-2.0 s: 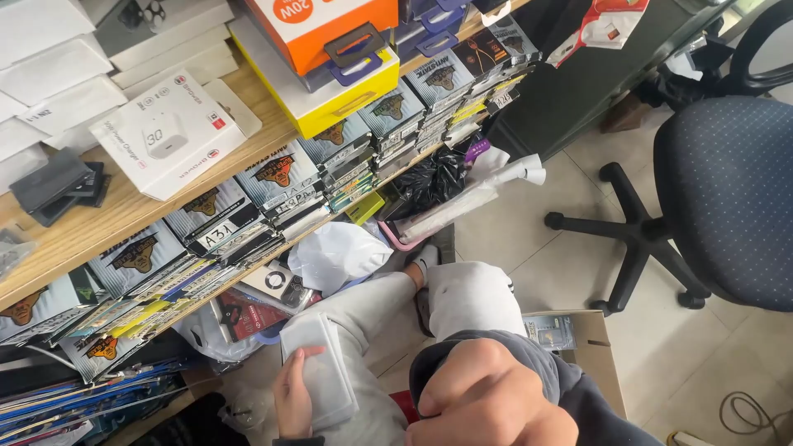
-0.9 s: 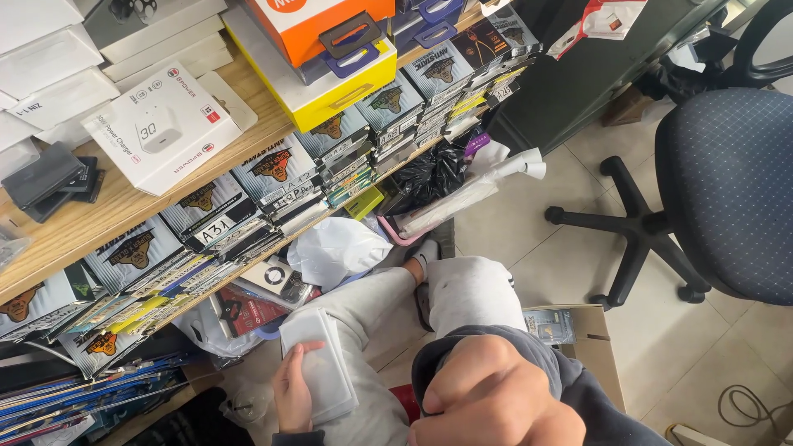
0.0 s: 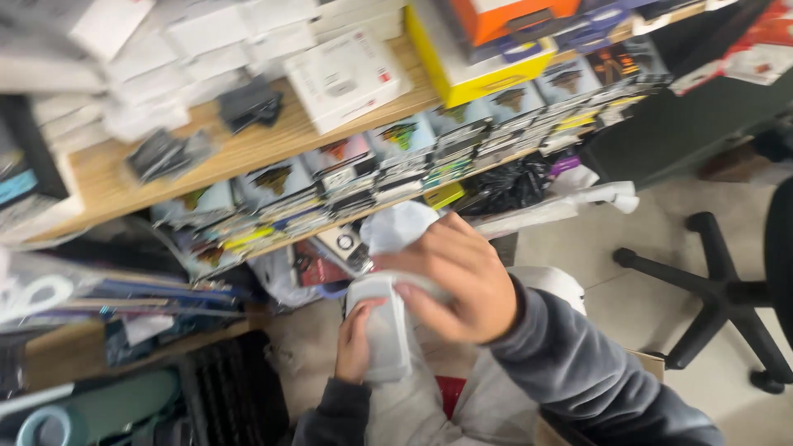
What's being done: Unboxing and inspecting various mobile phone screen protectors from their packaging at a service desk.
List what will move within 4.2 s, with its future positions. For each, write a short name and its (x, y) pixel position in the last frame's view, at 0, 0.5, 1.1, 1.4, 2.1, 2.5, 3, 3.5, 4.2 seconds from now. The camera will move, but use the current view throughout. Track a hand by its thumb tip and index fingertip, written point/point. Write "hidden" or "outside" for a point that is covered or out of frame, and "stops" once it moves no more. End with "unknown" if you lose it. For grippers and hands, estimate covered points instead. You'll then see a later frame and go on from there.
stack of translucent white sleeves: (380, 327) (366, 323) (376, 362) (382, 367) (388, 369) (389, 369) (388, 369) (383, 369) (381, 368)
translucent white protector sleeve: hidden hidden (368, 302) (377, 308) (383, 316) (379, 313) (378, 313) (371, 323) (366, 324)
black screen protector with gold logo: hidden hidden hidden hidden hidden (385, 256) (409, 236) (385, 269) (374, 272)
left hand: (363, 310)/(384, 305) (366, 307)/(363, 291) (364, 303)/(355, 290) (369, 306)/(372, 311) (374, 308)/(379, 316) (367, 310)/(375, 316) (367, 307)/(377, 313) (359, 303)/(370, 301) (353, 301)/(365, 302)
right hand: (400, 283)/(378, 261) (385, 260)/(378, 260) (378, 268)/(375, 257) (391, 251)/(378, 263) (380, 275)/(381, 280) (379, 267)/(386, 276) (420, 224)/(416, 239) (389, 258)/(393, 263) (378, 272)/(366, 250)

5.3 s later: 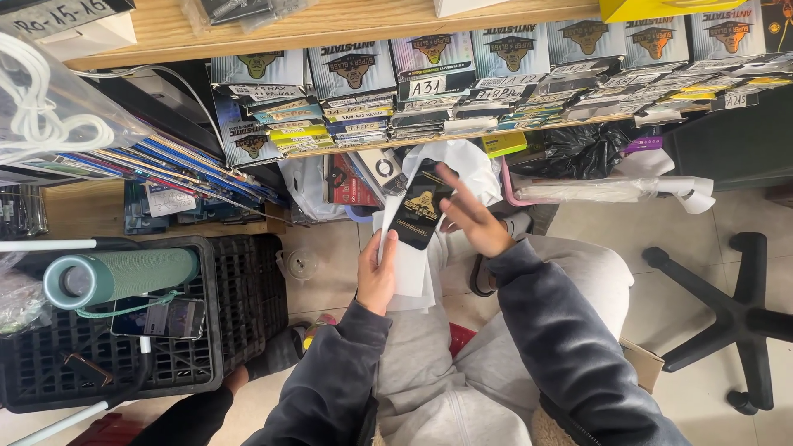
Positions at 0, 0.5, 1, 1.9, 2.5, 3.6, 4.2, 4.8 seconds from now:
black screen protector with gold logo: (423, 204) (418, 201) (415, 198) (427, 207) (430, 208) (420, 202) (412, 199) (407, 194)
right hand: (445, 202)/(441, 170) (449, 198)/(442, 168) (434, 216)/(417, 203) (427, 230)/(414, 198) (417, 256)/(398, 230) (417, 240)/(398, 235) (419, 245)/(400, 238) (419, 251)/(400, 249)

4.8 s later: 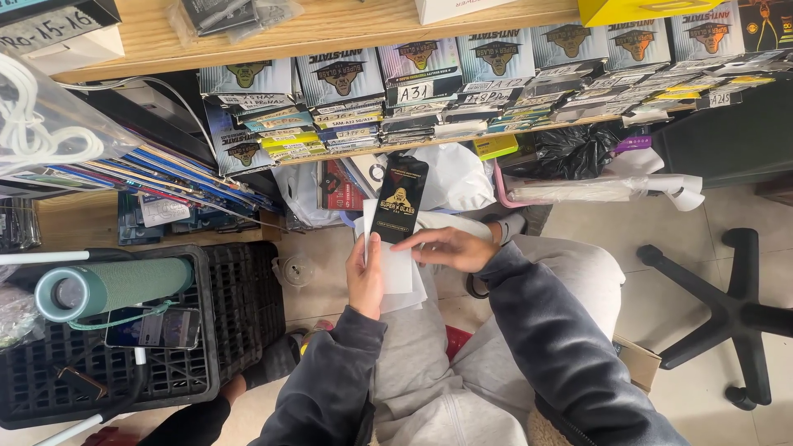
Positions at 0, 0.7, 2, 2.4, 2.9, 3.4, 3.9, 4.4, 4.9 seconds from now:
black screen protector with gold logo: (399, 198) (416, 207) (422, 212) (412, 207) (409, 204) (407, 204) (402, 202) (414, 207) (422, 213)
left hand: (379, 233)/(389, 228) (387, 237)/(393, 231) (393, 238)/(400, 235) (384, 239)/(393, 237) (385, 235)/(394, 231) (382, 239)/(387, 232) (380, 237)/(380, 226) (385, 241)/(392, 236) (395, 237)/(403, 232)
right hand: (412, 254)/(394, 252) (414, 243)/(394, 229) (429, 208)/(429, 172) (413, 239)/(391, 230) (425, 213)/(442, 165) (412, 256)/(393, 253) (413, 264)/(393, 260) (418, 235)/(402, 207) (428, 208)/(437, 164)

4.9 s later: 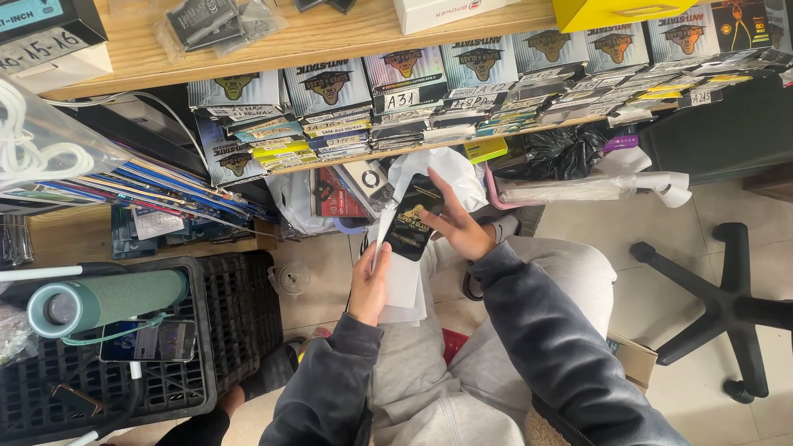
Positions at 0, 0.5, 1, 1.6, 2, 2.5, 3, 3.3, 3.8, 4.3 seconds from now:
black screen protector with gold logo: (414, 217) (416, 217) (409, 215) (406, 212) (395, 207) (411, 214) stops
right hand: (419, 212)/(427, 168) (421, 213)/(421, 174) (416, 225)/(404, 200) (423, 212)/(422, 178) (409, 255)/(387, 245) (425, 208)/(426, 173) (418, 217)/(405, 190) (406, 245)/(386, 228) (412, 229)/(398, 203) (419, 213)/(421, 172)

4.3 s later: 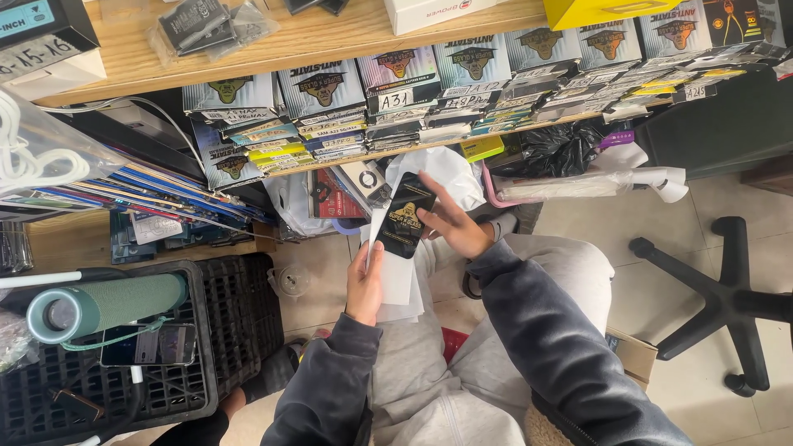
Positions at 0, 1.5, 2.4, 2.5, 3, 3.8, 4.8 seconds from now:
stack of translucent white sleeves: (404, 310) (399, 303) (402, 311) (402, 313) (404, 310) (380, 274) (377, 273)
translucent white protector sleeve: (393, 264) (382, 259) (394, 264) (395, 266) (394, 264) (406, 280) (403, 280)
black screen protector with gold logo: (405, 216) (387, 207) (406, 215) (409, 216) (407, 215) (410, 224) (420, 205)
left hand: (378, 244)/(385, 238) (369, 238)/(376, 231) (378, 243)/(383, 236) (383, 243)/(388, 236) (379, 244)/(385, 238) (393, 242)/(401, 239) (396, 246)/(404, 255)
right hand: (415, 212)/(417, 171) (405, 260)/(383, 251) (406, 227)/(392, 204) (419, 209)/(416, 174) (407, 227)/(395, 201) (417, 215)/(409, 211) (430, 209)/(422, 199)

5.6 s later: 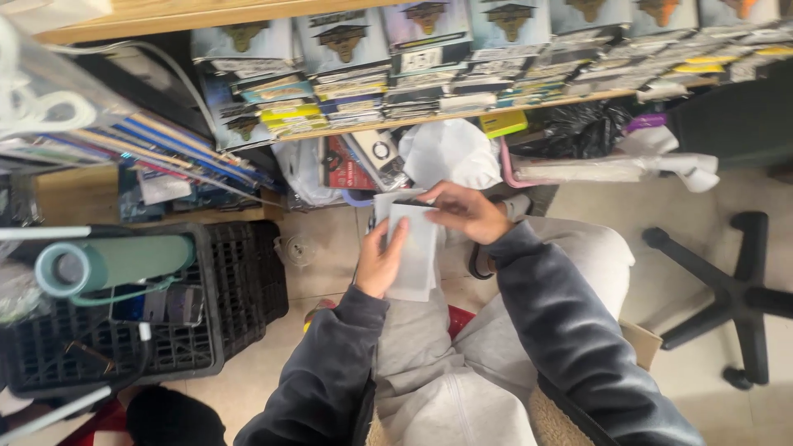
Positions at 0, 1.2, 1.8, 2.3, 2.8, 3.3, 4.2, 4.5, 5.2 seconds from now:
stack of translucent white sleeves: (405, 258) (422, 245) (432, 247) (409, 239) (405, 250) (398, 265) (396, 270) (398, 269) (388, 264)
translucent white protector sleeve: (413, 247) (592, 374) (564, 371) hidden hidden hidden hidden hidden hidden
translucent white protector sleeve: hidden hidden hidden hidden (409, 241) (419, 218) (418, 227) (419, 225) (421, 234)
black screen protector with gold logo: hidden hidden hidden hidden hidden hidden (447, 173) (451, 173) (475, 175)
left hand: (410, 217)/(416, 215) (408, 219)/(425, 223) (422, 216)/(439, 223) (398, 228)/(408, 209) (406, 226)/(405, 208) (402, 221)/(393, 207) (406, 226)/(401, 249) (405, 226)/(412, 233) (408, 225)/(414, 233)
right hand: (428, 215)/(419, 200) (621, 395)/(628, 394) (597, 388)/(606, 382) (659, 228)/(655, 224) (422, 207)/(421, 191) (446, 188)/(444, 177) (460, 181)/(463, 179) (462, 179)/(465, 177) (498, 164)/(495, 183)

